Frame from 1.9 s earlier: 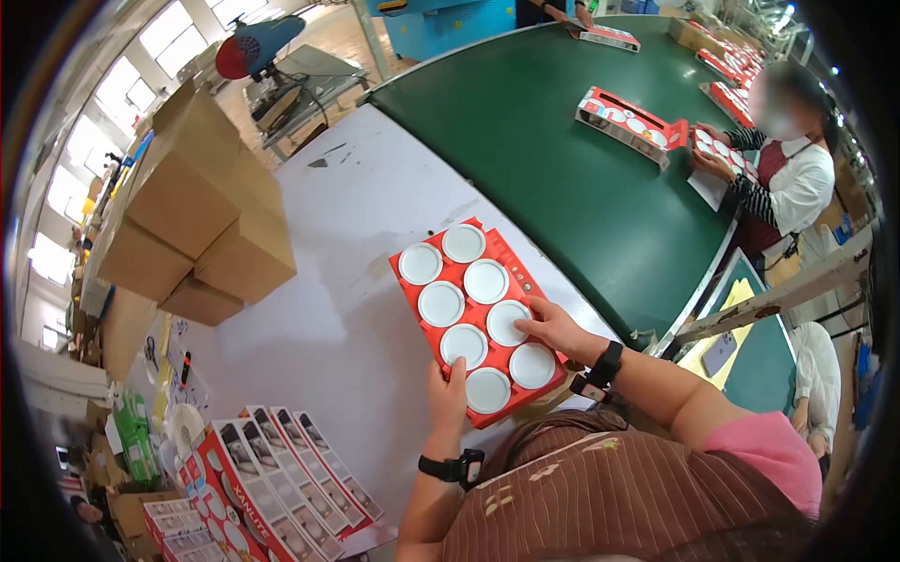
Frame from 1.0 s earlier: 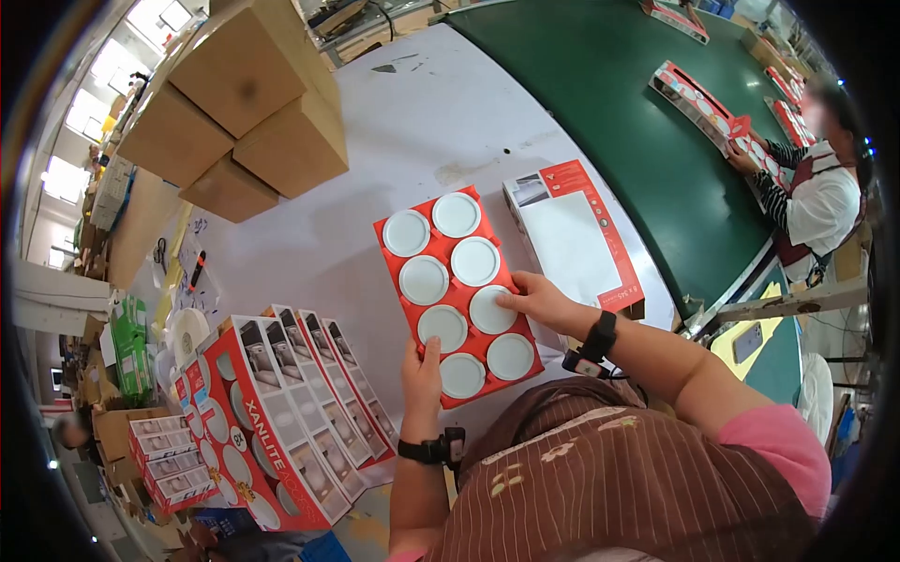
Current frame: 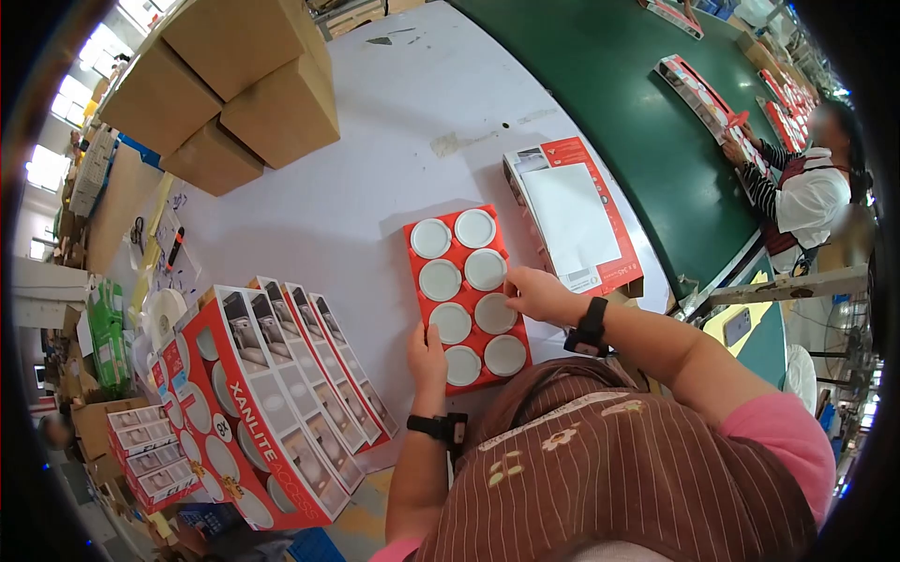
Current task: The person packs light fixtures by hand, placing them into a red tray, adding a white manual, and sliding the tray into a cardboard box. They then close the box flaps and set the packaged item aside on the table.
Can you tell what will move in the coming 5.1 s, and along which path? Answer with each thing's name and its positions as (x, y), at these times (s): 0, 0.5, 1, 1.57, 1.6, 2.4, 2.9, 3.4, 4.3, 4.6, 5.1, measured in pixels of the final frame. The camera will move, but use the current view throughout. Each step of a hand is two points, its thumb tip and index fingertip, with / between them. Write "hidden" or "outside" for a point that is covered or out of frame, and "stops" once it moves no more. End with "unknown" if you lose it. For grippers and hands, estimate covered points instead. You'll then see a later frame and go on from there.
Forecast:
round white light fixture: (495, 313) (505, 315) (507, 314) (517, 306) (517, 306) (580, 400) (590, 399) (565, 379) (523, 304) (502, 307) (499, 311)
left hand: (430, 325)/(422, 321) (440, 328)/(431, 321) (441, 328)/(431, 320) (439, 329)/(404, 313) (450, 332)/(415, 310) (561, 410)/(529, 330) (576, 416)/(578, 385) (556, 397)/(556, 363) (459, 354)/(432, 324) (443, 344)/(424, 329) (443, 345)/(430, 327)
right hand: (510, 303)/(511, 295) (521, 308)/(522, 298) (526, 309)/(525, 298) (535, 300)/(538, 289) (535, 301)/(538, 290) (581, 396)/(574, 389) (584, 375)/(568, 376) (589, 387)/(578, 367) (537, 303)/(532, 289) (510, 301)/(509, 291) (508, 304)/(512, 294)

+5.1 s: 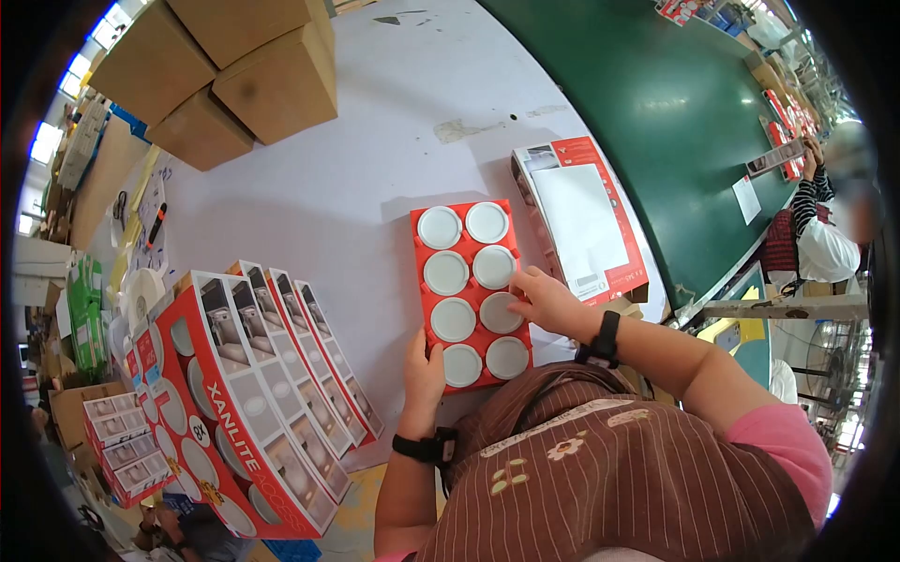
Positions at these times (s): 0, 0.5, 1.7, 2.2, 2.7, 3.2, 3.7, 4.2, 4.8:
round white light fixture: (494, 267) (494, 267) (500, 268) (526, 268) (542, 323) (580, 386) (559, 354) (555, 343) (535, 286)
left hand: (437, 344)/(423, 323) (443, 345)/(432, 321) (437, 271)/(422, 259) (460, 275)/(437, 245) (520, 331)/(520, 283) (558, 398)/(575, 354) (547, 370)/(543, 339) (543, 363)/(533, 314) (499, 342)/(478, 287)
right hand: (510, 305)/(515, 294) (515, 306)/(528, 288) (517, 265)/(519, 251) (543, 267)/(550, 257) (559, 308)/(548, 298) (574, 367)/(565, 366) (590, 374)/(579, 341) (576, 347)/(568, 324) (552, 286)/(545, 268)

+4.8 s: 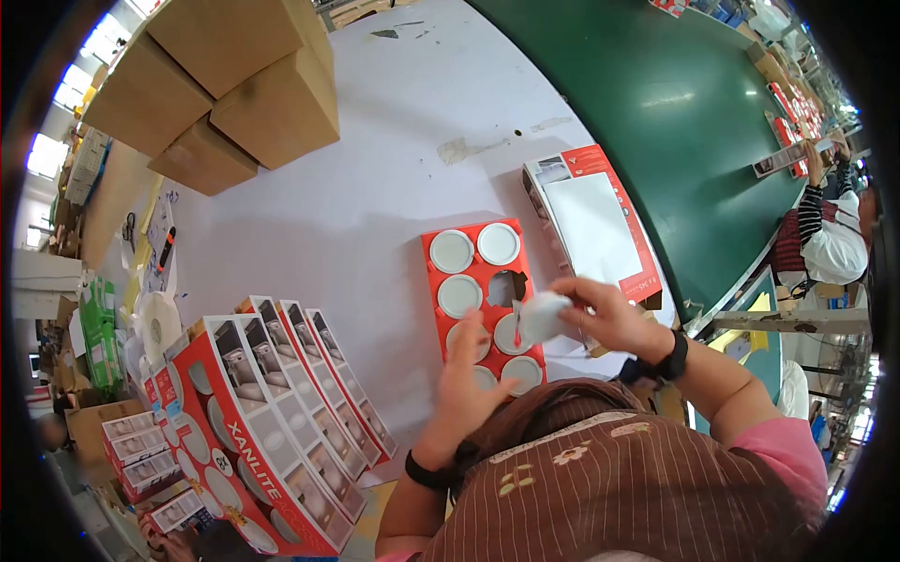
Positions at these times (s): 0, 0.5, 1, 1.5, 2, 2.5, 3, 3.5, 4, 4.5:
round white light fixture: (543, 316) (508, 286) (506, 287) (509, 287) hidden hidden hidden hidden hidden (510, 283)
left hand: (507, 372)/(486, 320) (446, 331)/(425, 312) (447, 329)/(433, 307) (449, 332)/(432, 310) (452, 316)/(431, 293) (452, 310)/(432, 298) (457, 312)/(436, 299) (455, 310)/(434, 294) (432, 346)/(425, 332) (478, 389)/(441, 366)
right hand: (560, 317)/(552, 298) (518, 279)/(518, 267) (515, 277)/(519, 271) (516, 277)/(528, 264) (492, 287)/(487, 269) (475, 285)/(477, 274) (470, 279)/(480, 273) (458, 283)/(440, 243) (481, 326)/(460, 286) (498, 362)/(475, 327)

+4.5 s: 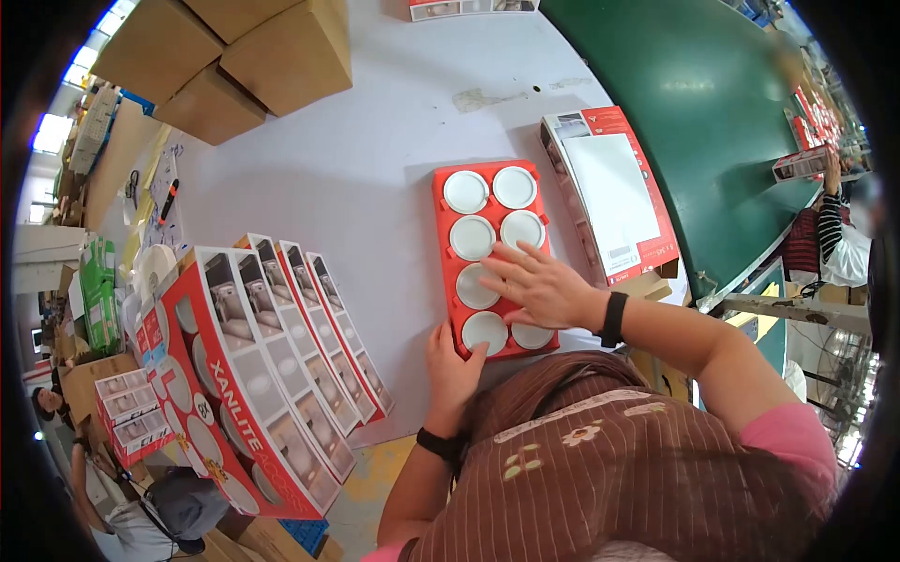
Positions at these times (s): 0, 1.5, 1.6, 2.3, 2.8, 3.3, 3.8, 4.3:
white paper manual: (612, 194) (606, 183) (612, 176) (574, 269) (530, 304) (554, 298) (532, 272) (606, 223)
red Xanlite box with open flap: (612, 194) (612, 194) (612, 194) (613, 186) (674, 145) (628, 171) (603, 163) (617, 181)
left hand: (482, 345)/(445, 318) (602, 297)/(588, 266) (598, 290)/(579, 263) (587, 263)/(569, 243) (535, 300)/(492, 266) (565, 318)/(534, 267) (545, 324)/(557, 299) (619, 295)/(611, 273)
right hand: (506, 315)/(484, 276) (620, 240)/(622, 235) (627, 231)/(629, 224) (670, 261)/(676, 224) (747, 193)/(745, 179) (641, 267)/(633, 252) (657, 242)/(647, 227) (644, 256)/(636, 249)

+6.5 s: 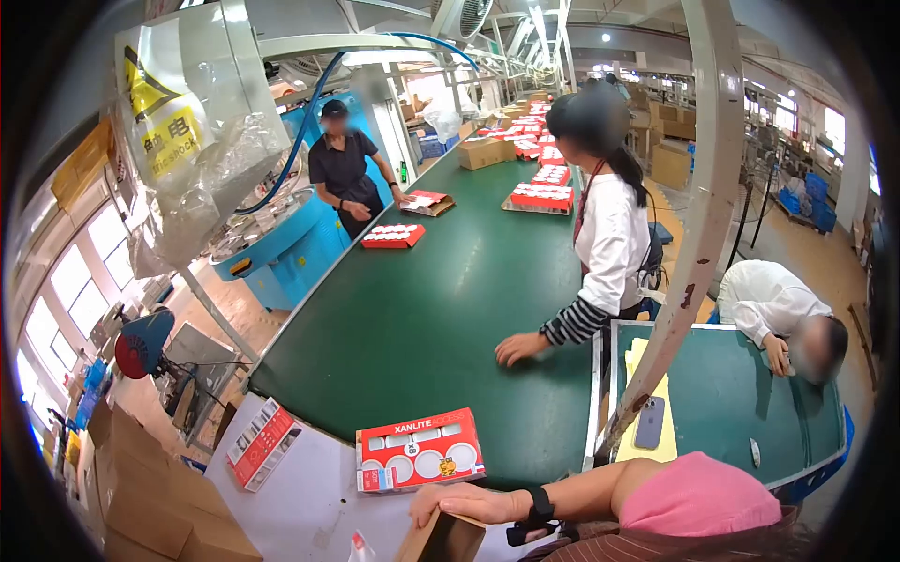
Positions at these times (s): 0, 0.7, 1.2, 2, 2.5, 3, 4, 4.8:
white paper manual: (360, 547) outside outside outside outside outside outside outside
red Xanlite box with open flap: (442, 540) (431, 548) (422, 552) (379, 521) stops
right hand: (441, 503)/(428, 524) (481, 535)/(463, 519) outside outside outside outside outside outside

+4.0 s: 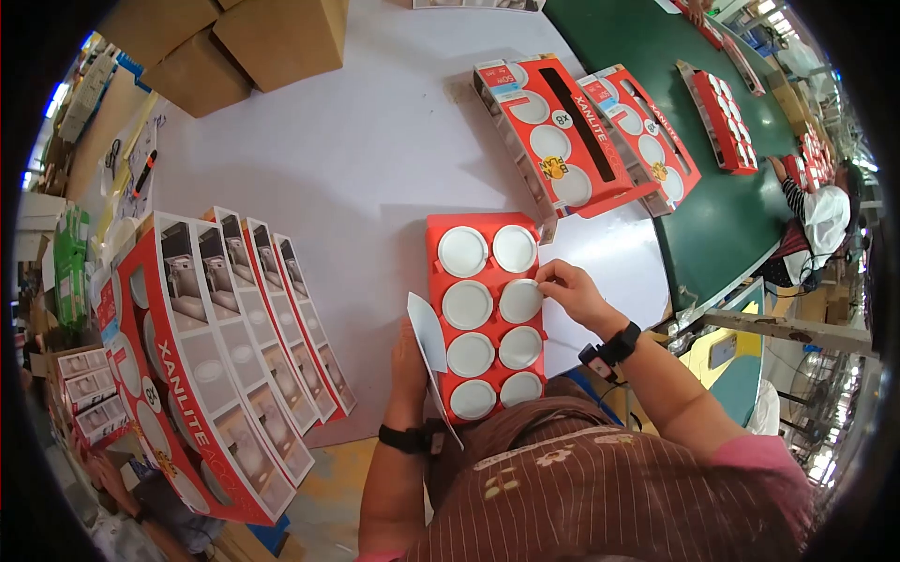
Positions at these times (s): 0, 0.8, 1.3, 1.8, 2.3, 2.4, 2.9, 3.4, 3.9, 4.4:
red tray of round lights: (494, 325) (497, 329) (502, 330) (502, 330) (502, 331) (503, 331) (498, 329) (496, 328) (498, 350) (624, 342)
round white light fixture: (520, 347) (515, 347) (520, 350) (520, 348) (523, 349) (524, 350) (524, 349) (526, 348) (531, 369) (645, 360)
round white light fixture: (520, 301) (539, 307) (535, 307) (532, 304) (533, 307) (530, 306) (522, 301) (517, 300) (513, 323) (639, 323)
white paper manual: (430, 357) (433, 362) (443, 361) (448, 361) (441, 360) (444, 362) (437, 354) (434, 358) (437, 393) (582, 373)
left hand: (402, 321)/(427, 316) (406, 319)/(445, 306) (416, 322)/(441, 320) (420, 323)/(447, 318) (416, 319)/(445, 313) (419, 323)/(445, 318) (424, 318)/(448, 315) (435, 324)/(451, 321) (452, 372)/(444, 355) (577, 327)/(582, 320)
right hand: (539, 287)/(536, 283) (549, 293)/(548, 289) (538, 289)/(546, 289) (522, 313)/(538, 277) (536, 299)/(553, 278) (528, 300)/(543, 289) (530, 297)/(540, 298) (531, 275)/(535, 278) (524, 283)/(540, 282) (657, 290)/(666, 292)

